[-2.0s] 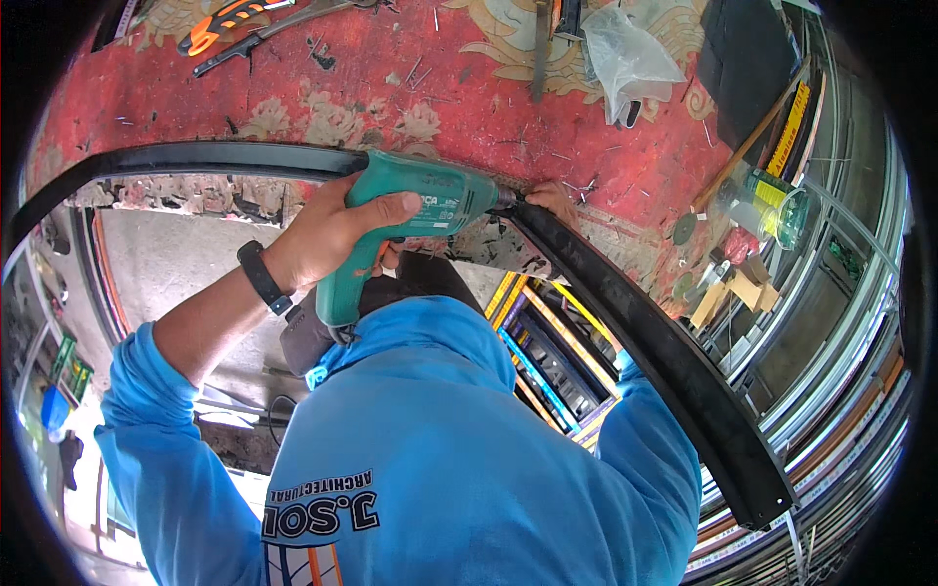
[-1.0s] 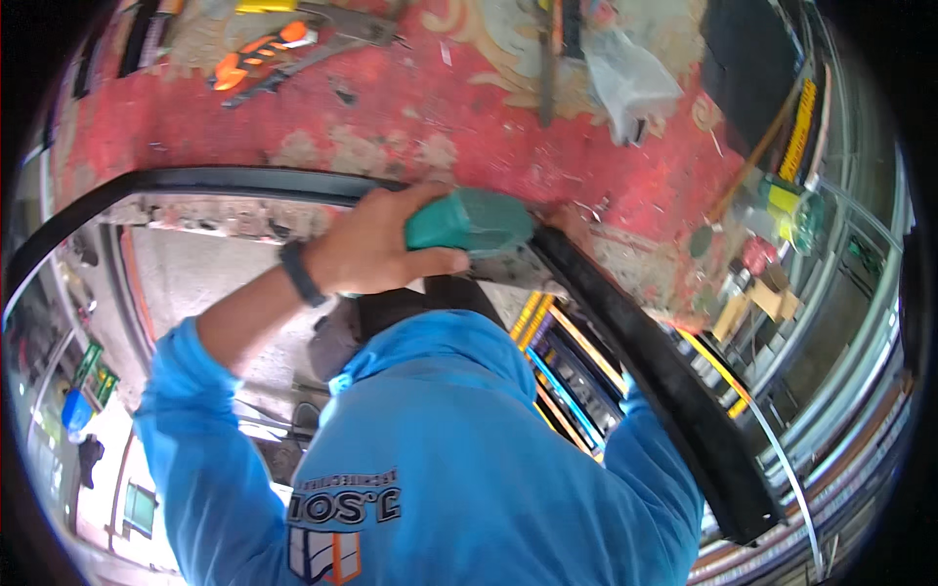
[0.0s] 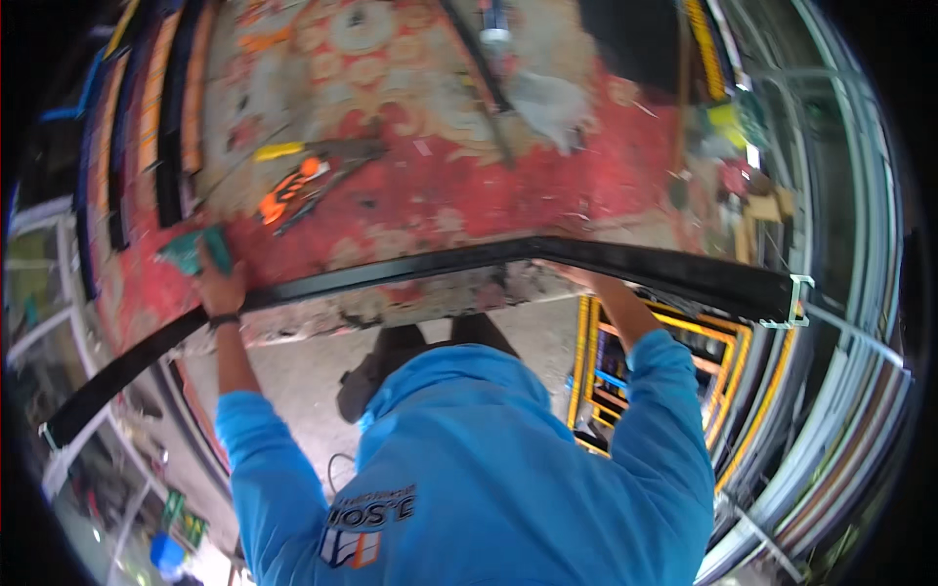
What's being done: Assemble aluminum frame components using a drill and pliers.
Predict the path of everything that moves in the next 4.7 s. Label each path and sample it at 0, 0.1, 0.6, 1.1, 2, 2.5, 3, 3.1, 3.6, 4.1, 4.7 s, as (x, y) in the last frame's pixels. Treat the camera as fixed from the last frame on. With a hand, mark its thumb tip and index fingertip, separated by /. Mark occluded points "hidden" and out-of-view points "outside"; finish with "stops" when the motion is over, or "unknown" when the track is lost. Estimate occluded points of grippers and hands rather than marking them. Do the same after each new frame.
green electric drill: (196, 252) (209, 230) (215, 241) stops
yellow-handled rivet pliers: (330, 161) (330, 161) (356, 145) (355, 147) (520, 242) (537, 246) (503, 268) (507, 284) (531, 290) stops
black three-sided aluminum frame: (403, 268) (435, 257) (463, 269) (383, 293) (383, 293) (383, 293) (383, 293) (383, 293) (427, 263) (428, 263) (438, 263)
left hand: (238, 265)/(199, 238) (254, 249)/(213, 226) (339, 178)/(328, 153) (337, 173)/(322, 157) (511, 244)/(490, 215) (528, 250)/(513, 228) (512, 236)/(500, 230) (514, 256)/(502, 248) (540, 274)/(522, 277) (552, 281)/(550, 281) (524, 342)/(520, 332)
right hand: (538, 262)/(540, 245) (547, 265)/(549, 245) (547, 263)/(548, 242) (594, 195)/(600, 193) (554, 139)/(549, 124) (557, 152)/(554, 137) (582, 222)/(574, 188) (571, 258)/(562, 225) (549, 264)/(555, 241) stops

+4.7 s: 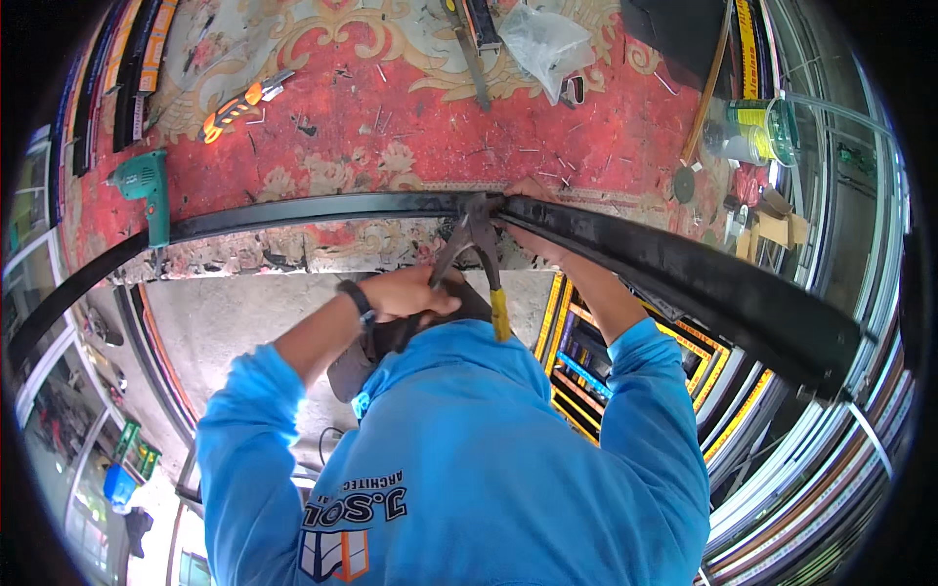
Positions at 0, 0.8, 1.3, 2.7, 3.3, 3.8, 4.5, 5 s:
yellow-handled rivet pliers: (473, 249) (472, 254) (472, 247) (469, 245) (477, 248) (477, 248) (466, 241) (455, 232)
black three-sided aluminum frame: (330, 207) (333, 207) (332, 209) (330, 210) (314, 212) (320, 210) (316, 222) (313, 223)
left hand: (458, 311)/(458, 299) (489, 292)/(494, 286) (451, 300)/(458, 290) (442, 290)/(443, 284) (507, 272)/(502, 285) (500, 270)/(502, 277) (466, 294)/(463, 282) (485, 252)/(484, 264)

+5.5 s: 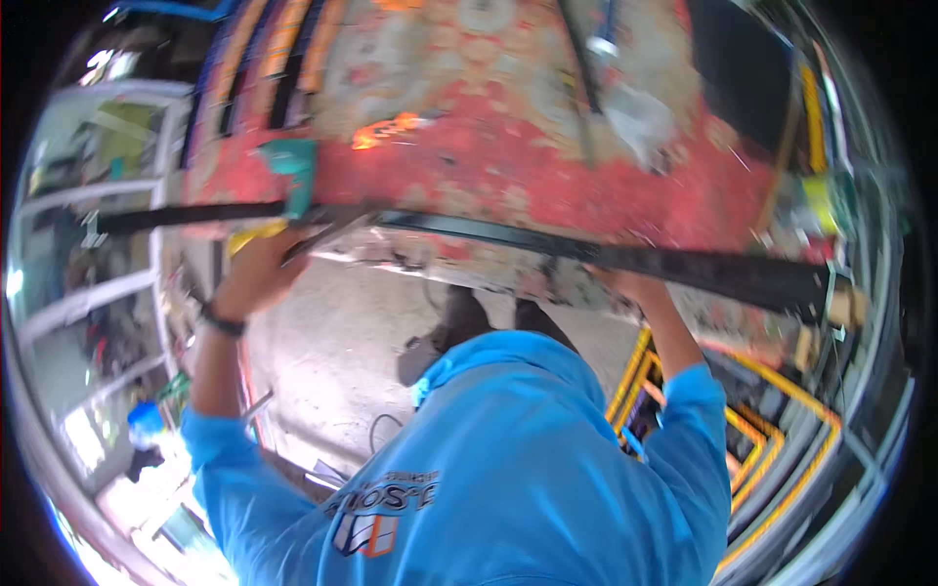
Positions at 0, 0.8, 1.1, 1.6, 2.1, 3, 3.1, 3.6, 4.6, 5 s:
green electric drill: (292, 164) (286, 161) (279, 160) (420, 207) (512, 228) stops
yellow-handled rivet pliers: (308, 236) (425, 123) stops
black three-sided aluminum frame: (462, 229) (417, 217) (446, 212) (493, 200) (449, 195) (444, 196) (444, 196) (446, 198) (442, 201) (439, 201)
left hand: (304, 260)/(303, 252) (332, 177)/(271, 170) (301, 173)/(274, 155) (375, 241)/(406, 230) (490, 247)/(501, 250) (503, 229)/(512, 252) (503, 227)/(512, 252) (507, 220)/(515, 250) (504, 211)/(515, 255) (510, 210)/(516, 251)
right hand: (591, 268)/(601, 250) (592, 264)/(600, 252) (600, 284)/(610, 268) (595, 275)/(606, 255) stops

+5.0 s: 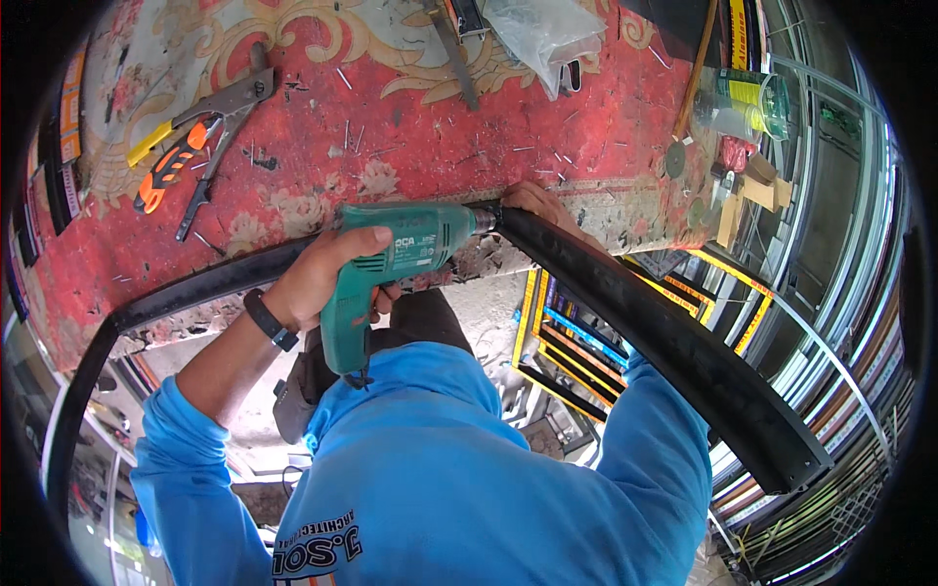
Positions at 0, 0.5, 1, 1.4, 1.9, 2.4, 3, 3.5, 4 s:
green electric drill: (397, 252) (416, 234) (341, 265) (94, 267) (111, 263) stops
yellow-handled rivet pliers: (217, 116) (217, 116) (217, 116) (217, 116) (217, 116) (177, 101) (377, 308) (398, 320) (370, 300)
black three-sided aluminum frame: (278, 261) (257, 264) (214, 284) (262, 303) (355, 257) (279, 295) stops
left hand: (381, 225)/(404, 261) (404, 215)/(416, 241) (314, 285)/(343, 254) (152, 279)/(77, 261) (170, 207)/(124, 194) (189, 157)/(176, 163) (370, 320)/(345, 282) (397, 333)/(378, 293) (380, 296)/(374, 273)
right hand: (508, 225)/(504, 206) (514, 226)/(508, 207) (510, 221)/(513, 212) (503, 222)/(512, 204) (516, 214)/(529, 186) (533, 135)/(531, 127) (487, 280)/(489, 261) (419, 305)/(419, 272) (449, 300)/(450, 266)

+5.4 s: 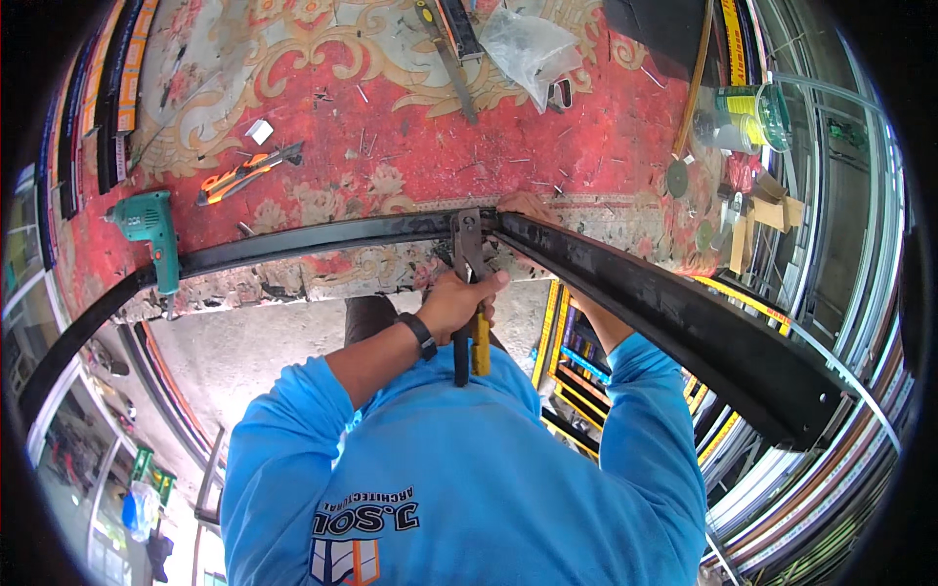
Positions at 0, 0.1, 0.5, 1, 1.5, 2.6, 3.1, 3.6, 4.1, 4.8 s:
yellow-handled rivet pliers: (471, 275) (470, 274) (454, 267) (457, 266) (464, 271) (454, 261) (464, 266) (453, 259) (440, 248) (301, 151)
left hand: (504, 275)/(493, 292) (505, 282)/(495, 292) (452, 320)/(457, 301) (458, 317)/(450, 311) (493, 306)/(492, 312) (422, 323)/(419, 313) (492, 301)/(489, 309) (451, 316)/(453, 297) (469, 283)/(464, 290) (282, 207)/(275, 193)

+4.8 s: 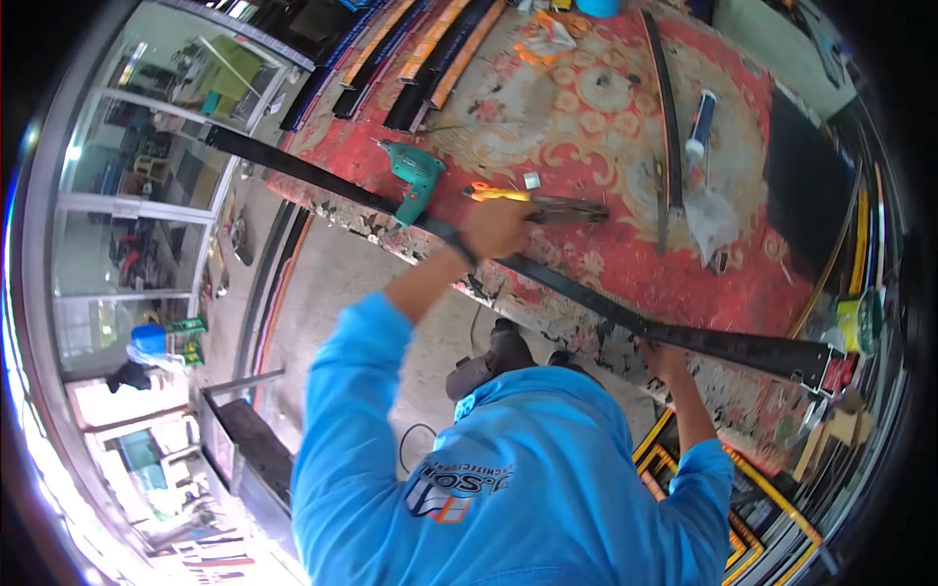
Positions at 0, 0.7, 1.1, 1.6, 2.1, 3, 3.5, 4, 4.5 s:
green electric drill: (415, 173) (416, 163) (385, 214) (314, 227) (334, 170) (344, 172) stops
yellow-handled rivet pliers: (550, 209) (591, 211) stops
black three-sided aluminum frame: (535, 272) (491, 249) (391, 192) (391, 192) (457, 238) (715, 186) (787, 355) (803, 328) (842, 278)
black aluminum bar: (668, 105) (668, 105) (668, 105) (668, 105) (668, 105) (668, 105) (669, 111) (657, 102) (589, 137)
left hand: (532, 228)/(530, 219) (439, 203)/(405, 166) (381, 275)/(374, 213) (326, 268)/(312, 229) (353, 205)/(352, 187) (625, 174)/(635, 163) (672, 165)/(668, 155) (663, 133)/(659, 135) (621, 156)/(606, 151)
right hand: (643, 339)/(651, 326) (561, 318)/(572, 303) (379, 238)/(374, 204) (232, 278)/(209, 243) (486, 268)/(498, 239) (698, 264)/(704, 246) (737, 446)/(717, 425) (763, 431)/(745, 401) (792, 423)/(776, 380)

